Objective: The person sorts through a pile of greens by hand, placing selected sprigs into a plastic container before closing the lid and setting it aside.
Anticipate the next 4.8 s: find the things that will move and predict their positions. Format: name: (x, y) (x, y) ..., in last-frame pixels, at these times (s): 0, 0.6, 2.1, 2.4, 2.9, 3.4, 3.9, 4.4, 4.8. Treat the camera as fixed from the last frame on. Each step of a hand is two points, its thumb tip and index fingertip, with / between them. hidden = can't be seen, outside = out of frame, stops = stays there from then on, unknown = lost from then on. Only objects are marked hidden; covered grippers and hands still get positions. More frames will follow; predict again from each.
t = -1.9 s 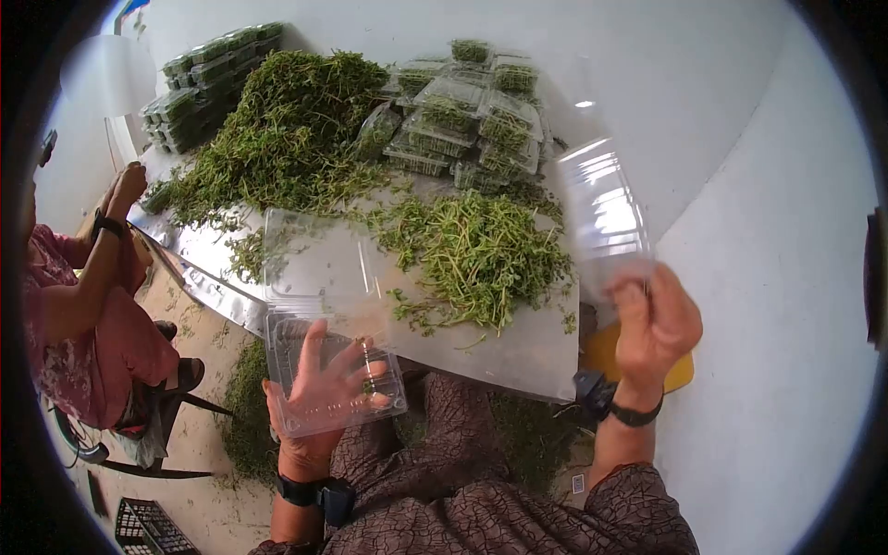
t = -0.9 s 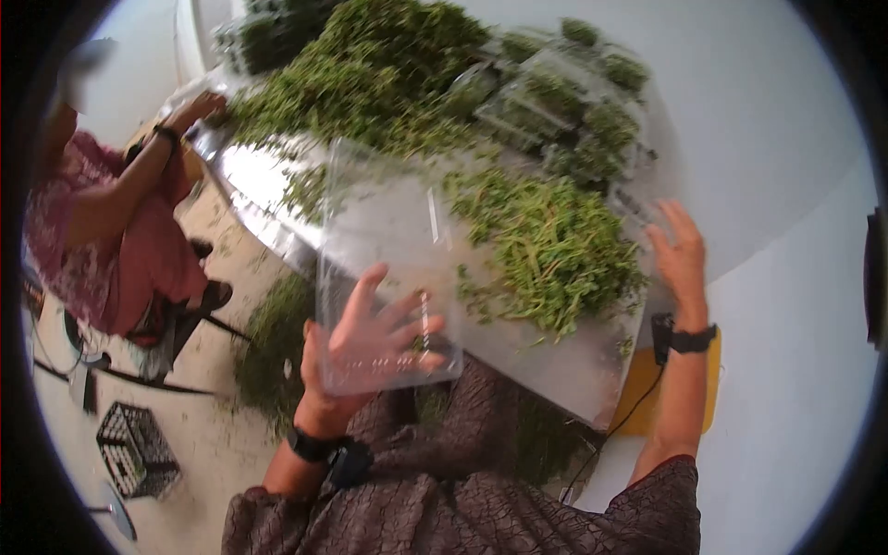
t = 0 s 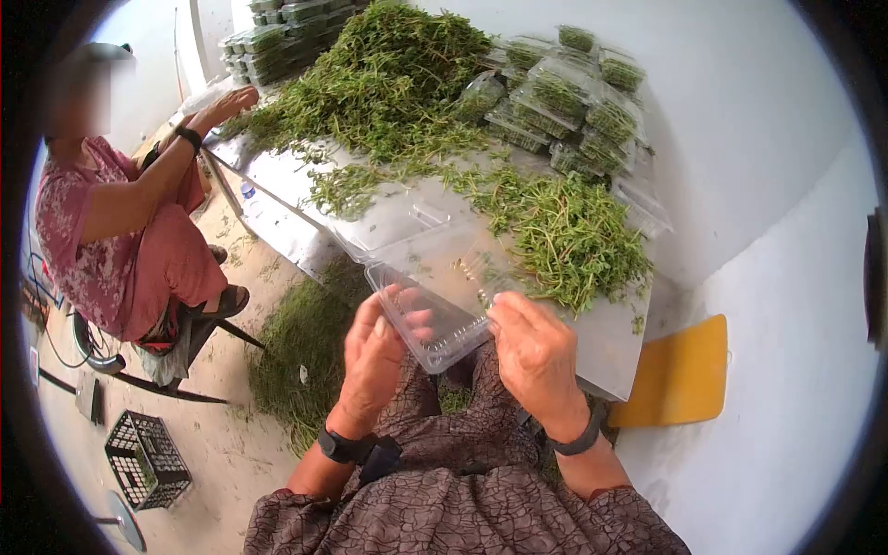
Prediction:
clear plastic clamshell container: (423, 266) (439, 249) (437, 220) (432, 206) stops
small bunch of green sprigs: hidden hidden (636, 171) (566, 148) (475, 223) stops
left hand: (381, 320)/(394, 285) (411, 311)/(436, 278) (429, 267)/(463, 240) (433, 271)/(466, 244) (423, 278)/(435, 246) (488, 281)/(476, 258) (508, 256)/(491, 227) (476, 242)/(470, 208) (427, 258)/(449, 229)
right hand: (498, 330)/(496, 314) (509, 291)/(505, 271) (650, 175)/(640, 176) (564, 147)/(555, 142) (550, 284)/(553, 272) (545, 325)/(550, 306) (539, 331)/(550, 308) stops

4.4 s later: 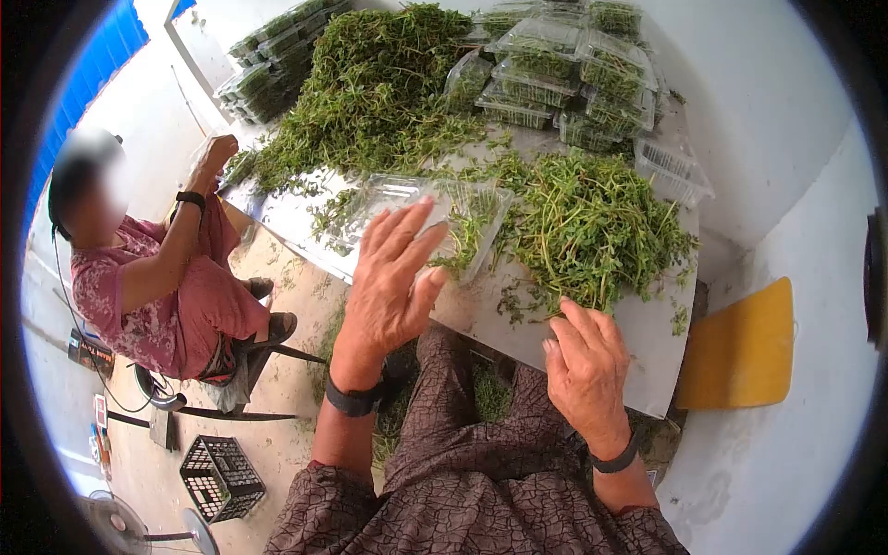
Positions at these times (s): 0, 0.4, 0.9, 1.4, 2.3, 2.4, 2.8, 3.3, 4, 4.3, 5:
small bunch of green sprigs: hidden hidden hidden hidden hidden hidden hidden hidden hidden (640, 210) (543, 99)
left hand: (446, 267)/(441, 225) (414, 284)/(424, 252) (436, 282)/(449, 260) (441, 294)/(449, 259) (427, 292)/(429, 252) (415, 293)/(410, 253) (388, 291)/(373, 260) (415, 279)/(407, 236) (429, 276)/(405, 235) (422, 271)/(414, 247) (434, 269)/(417, 250)
right hand: (550, 349)/(558, 321) (552, 347)/(556, 319) (553, 344)/(556, 319) (554, 344)/(556, 321) (554, 344)/(556, 320) (550, 344)/(553, 322) (548, 343)/(551, 323) (553, 341)/(554, 321) (643, 227)/(649, 197) (643, 220)/(643, 199) (548, 89)/(541, 86)

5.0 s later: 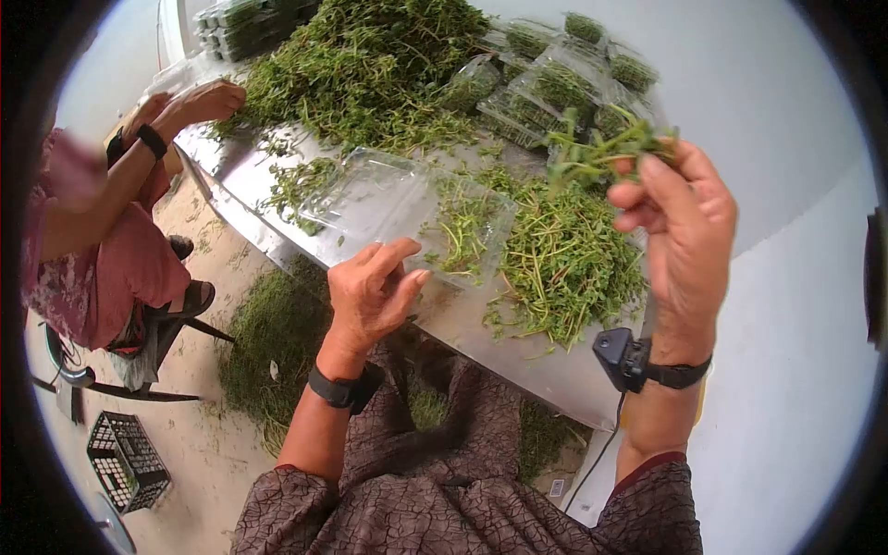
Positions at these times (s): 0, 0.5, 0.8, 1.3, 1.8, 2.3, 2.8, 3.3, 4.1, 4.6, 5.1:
small bunch of green sprigs: (610, 147) (455, 236) stops
thin green sprig: hidden hidden hidden hidden hidden hidden hidden hidden hidden (588, 237) (622, 190)
left hand: (426, 271)/(413, 248) (426, 270)/(413, 246) (421, 269)/(413, 241) (451, 305)/(424, 221) (436, 307)/(426, 264) (443, 308)/(438, 258) (443, 318)/(450, 283) (430, 308)/(435, 261) (419, 289)/(425, 263) (406, 272)/(421, 231) (407, 271)/(421, 233)
right hand: (649, 155)/(631, 144) (565, 260)/(567, 238) (541, 351)/(548, 310) (522, 393)/(534, 359) (522, 388)/(536, 357) (522, 388)/(538, 357) (521, 388)/(535, 357) (521, 387)/(533, 356) (588, 366)/(595, 336) (594, 251)/(594, 234) (650, 205)/(639, 206)

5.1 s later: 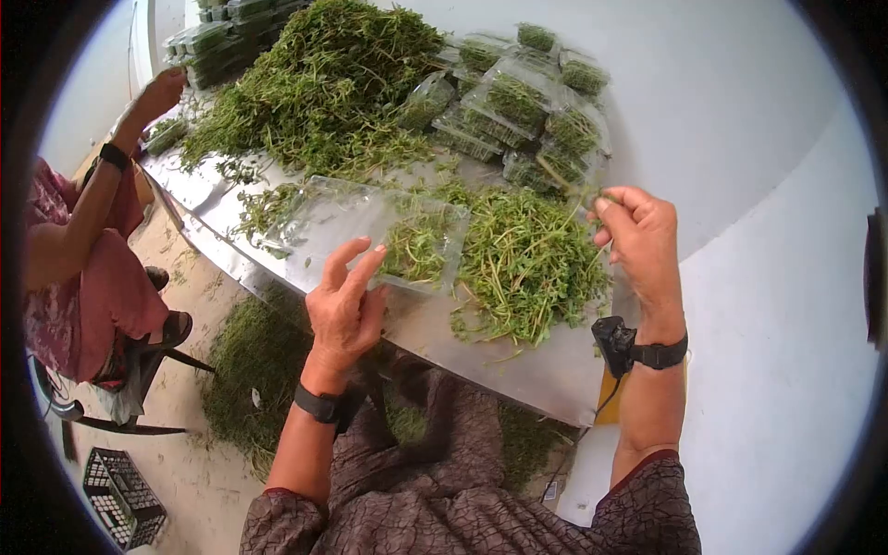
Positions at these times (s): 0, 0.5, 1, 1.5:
thin green sprig: (573, 191) (418, 241) stops
right hand: (599, 201)/(589, 204) (497, 212)/(498, 195) (520, 292)/(512, 273) (496, 302)/(490, 278)

